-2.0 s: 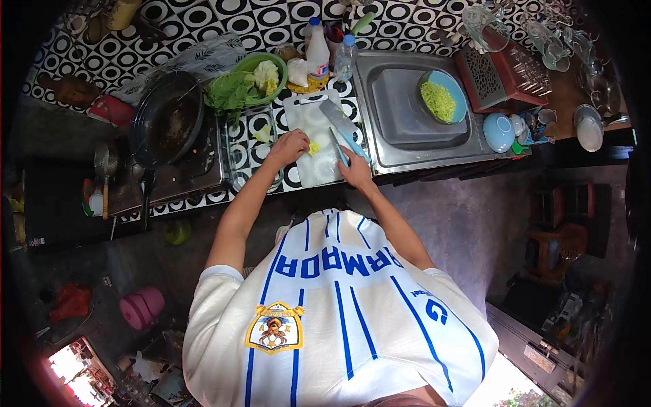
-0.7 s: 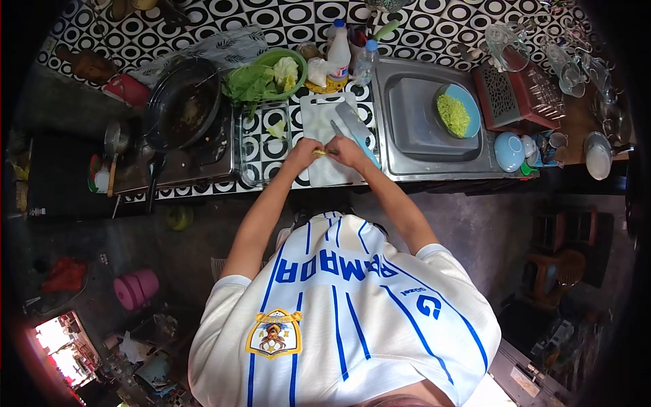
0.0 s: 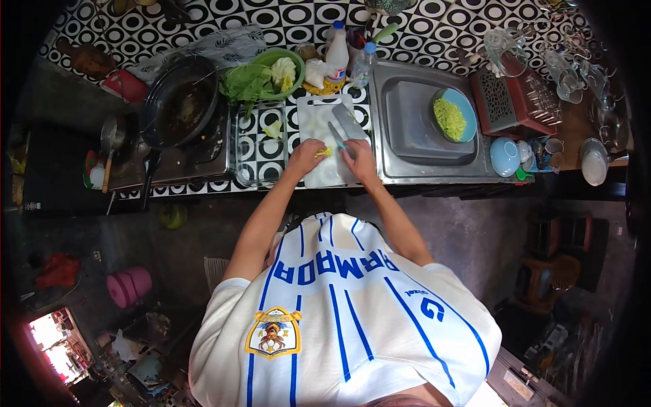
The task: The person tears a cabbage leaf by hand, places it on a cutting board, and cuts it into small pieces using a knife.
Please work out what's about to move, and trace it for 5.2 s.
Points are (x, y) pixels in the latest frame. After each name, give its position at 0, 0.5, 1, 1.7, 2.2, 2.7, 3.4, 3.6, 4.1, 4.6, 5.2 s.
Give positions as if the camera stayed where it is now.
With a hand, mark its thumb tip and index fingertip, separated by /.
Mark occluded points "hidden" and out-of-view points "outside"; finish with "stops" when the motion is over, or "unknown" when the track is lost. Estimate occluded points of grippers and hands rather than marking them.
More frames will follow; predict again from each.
broad cleaver with blue handle: (352, 127) (355, 132) (339, 150) (328, 145) (331, 149) (334, 157) (322, 142) (321, 143) (334, 165) (323, 130) (328, 163)
right hand: (343, 152)/(344, 143) (361, 152)/(363, 137) (348, 174)/(350, 162) (340, 175)/(337, 152) (340, 178)/(338, 156) (345, 184)/(342, 162) (332, 167)/(329, 145) (332, 170)/(329, 146) (346, 194)/(343, 171) (332, 155)/(329, 134) (339, 186)/(337, 163)

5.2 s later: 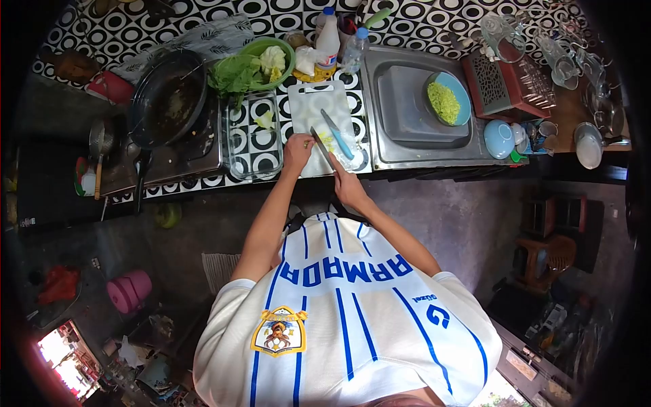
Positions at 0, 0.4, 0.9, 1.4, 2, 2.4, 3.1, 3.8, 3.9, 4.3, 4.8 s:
broad cleaver with blue handle: (323, 151) (313, 134) (323, 153) (316, 126) (319, 152) (313, 142) (319, 137) (315, 149) (311, 143) (320, 157) (331, 159)
right hand: (336, 174)/(333, 151) (324, 161)/(321, 139) (336, 179)/(330, 155) (329, 150)/(324, 128) (328, 177)/(325, 153) (321, 165)/(319, 142) (330, 162)/(328, 139) (325, 171)/(323, 151) (324, 167)/(320, 147) (333, 178)/(326, 158) (351, 177)/(341, 160)

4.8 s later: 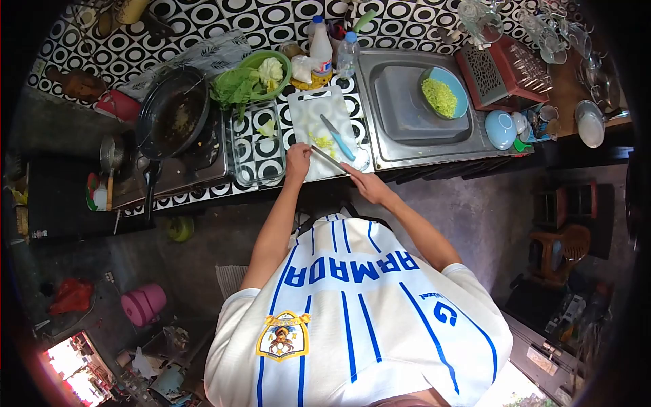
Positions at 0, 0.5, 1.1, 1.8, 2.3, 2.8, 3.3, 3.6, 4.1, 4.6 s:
broad cleaver with blue handle: (332, 161) (334, 156) (318, 125) (344, 115) (333, 151) (327, 121) (316, 147) (306, 134) (324, 164) (303, 131)
small blue knife: (337, 137) (337, 137) (337, 137) (340, 121) (346, 118) stops
right hand: (352, 177)/(342, 161) (358, 167)/(345, 155) (335, 136)/(327, 122) (346, 137)/(355, 137) (351, 156)/(357, 166) (342, 127)/(350, 139) (328, 162)/(332, 169) (318, 151)/(321, 158) (336, 181)/(340, 188) (317, 148)/(320, 156)

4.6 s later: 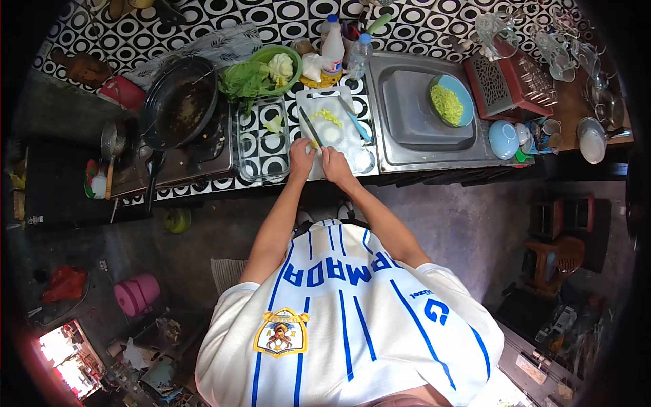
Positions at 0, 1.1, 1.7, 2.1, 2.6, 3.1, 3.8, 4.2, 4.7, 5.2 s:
broad cleaver with blue handle: (311, 129) (308, 128) (322, 161) (335, 120) (325, 151) (331, 126) (327, 136) (325, 141) stops
yellow-green cabbage leaf: (313, 146) (314, 148) (328, 115) stops
pale cabbage leaf: (275, 124) (275, 124) (275, 124) (275, 124) (275, 124) (275, 124) (275, 124) (265, 128) (265, 140) (265, 153)
left hand: (311, 147)/(311, 142) (311, 148)/(311, 145) (311, 159)/(294, 136) (309, 159)/(303, 139) (310, 159)/(289, 134) (307, 149)/(299, 137) (268, 126)/(266, 120) (267, 126)/(266, 120) (264, 149)/(262, 144) (260, 158)/(256, 145)
right hand: (324, 147)/(326, 155) (317, 144)/(320, 153) (338, 174)/(342, 181) (348, 131)/(352, 138) (342, 161)/(346, 167) (345, 138)/(351, 143) (341, 153)/(348, 148) (293, 136)/(290, 117) (272, 144)/(269, 141) (273, 153)/(273, 153)

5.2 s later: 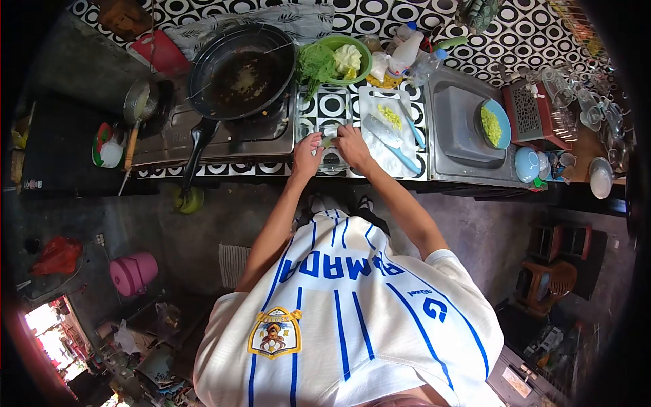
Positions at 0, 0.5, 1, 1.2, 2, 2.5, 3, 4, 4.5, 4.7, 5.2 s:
broad cleaver with blue handle: (389, 139) (389, 139) (389, 139) (389, 139) (392, 140) (424, 147) (426, 126) (399, 139) (394, 135) (395, 134) (391, 130)
pale cabbage leaf: (328, 142) (334, 126) (334, 126) (331, 125) (379, 134) (378, 141) (381, 142) stops
left hand: (322, 147)/(321, 133) (334, 130)/(327, 125) (332, 119)/(329, 118) (330, 117)/(327, 115) (376, 131)/(371, 127) (379, 146)/(368, 136) (382, 155)/(382, 144) (379, 158)/(382, 143) (378, 158)/(379, 144) stops
right hand: (337, 145)/(336, 145) (340, 122)/(342, 120) (336, 121)/(338, 121) (338, 123)/(340, 124) (398, 158)/(403, 147) (429, 167)/(427, 157) (426, 141)/(427, 131) (400, 164)/(400, 139) (396, 166)/(396, 138) (395, 165)/(396, 137) (391, 152)/(391, 129)

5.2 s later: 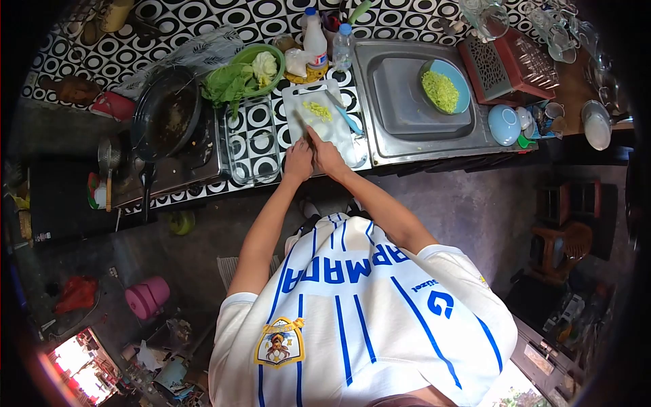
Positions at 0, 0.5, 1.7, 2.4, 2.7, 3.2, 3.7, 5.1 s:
broad cleaver with blue handle: (305, 127) (323, 147) (318, 144) (309, 132) (312, 137) (322, 139) (311, 138) (312, 136)
left hand: (309, 159)/(310, 147) (312, 157)/(312, 137) (312, 158)/(313, 143) (312, 159)/(312, 143) (313, 160)/(311, 142) (313, 161)/(310, 140) (312, 154)/(309, 141) (306, 145)/(306, 133)
right hand: (316, 149)/(311, 125) (338, 167)/(332, 146) (332, 168)/(326, 145) (323, 154)/(316, 131) (325, 158)/(318, 135) (333, 159)/(327, 138) (323, 154)/(317, 134) (325, 156)/(319, 136)

